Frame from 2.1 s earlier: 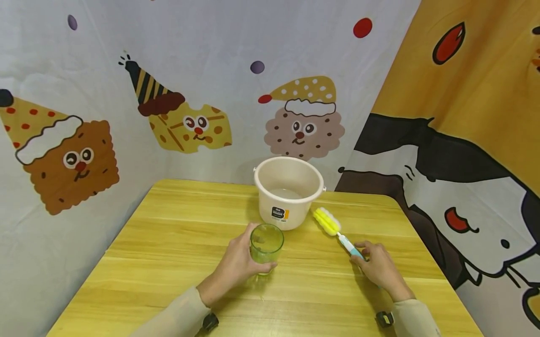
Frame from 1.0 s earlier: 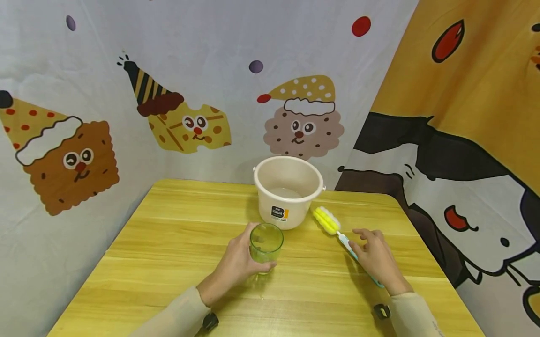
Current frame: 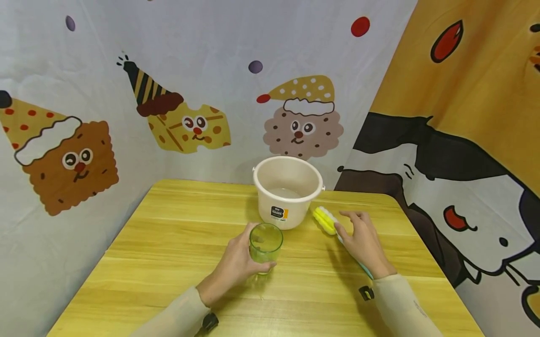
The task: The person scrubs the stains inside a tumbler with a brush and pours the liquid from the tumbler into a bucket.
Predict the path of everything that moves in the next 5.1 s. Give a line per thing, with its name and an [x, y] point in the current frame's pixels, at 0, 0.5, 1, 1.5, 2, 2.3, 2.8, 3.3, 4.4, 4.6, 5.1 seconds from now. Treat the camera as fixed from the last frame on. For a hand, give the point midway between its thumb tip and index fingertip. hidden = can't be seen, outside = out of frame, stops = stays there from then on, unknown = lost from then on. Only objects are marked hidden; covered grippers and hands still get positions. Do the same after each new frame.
green transparent tumbler: [265, 246] [265, 246] [266, 246] [265, 246] [266, 247] [265, 246] [266, 246] [266, 246] [266, 244] [265, 245] [263, 235]
right hand: [340, 219] [337, 211] [333, 203] [329, 194] [320, 185] [313, 181] stops

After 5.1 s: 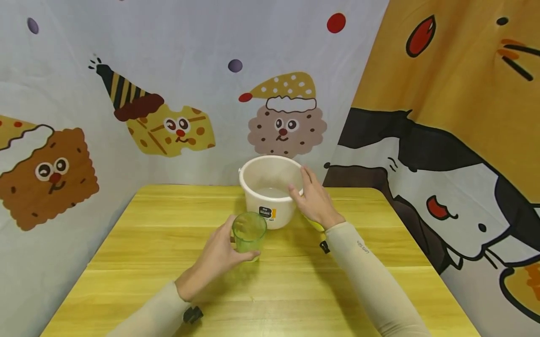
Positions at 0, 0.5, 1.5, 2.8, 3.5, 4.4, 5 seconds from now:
green transparent tumbler: [249, 234] [245, 217] [241, 178] [244, 159] [247, 158] [250, 160] [254, 164]
left hand: [255, 237] [250, 220] [244, 184] [245, 161] [248, 159] [252, 160] [254, 160]

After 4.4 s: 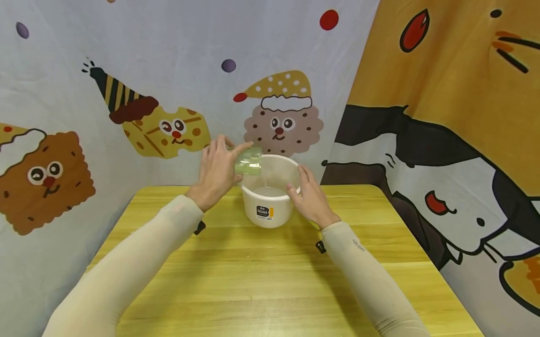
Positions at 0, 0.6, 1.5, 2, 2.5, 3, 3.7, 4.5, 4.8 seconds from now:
green transparent tumbler: [246, 160] [250, 163] [251, 167] [249, 166] [246, 165] [241, 169] [230, 191] [235, 216] [240, 229]
left hand: [248, 159] [250, 160] [248, 160] [249, 162] [247, 165] [242, 170] [231, 194] [237, 220] [242, 228]

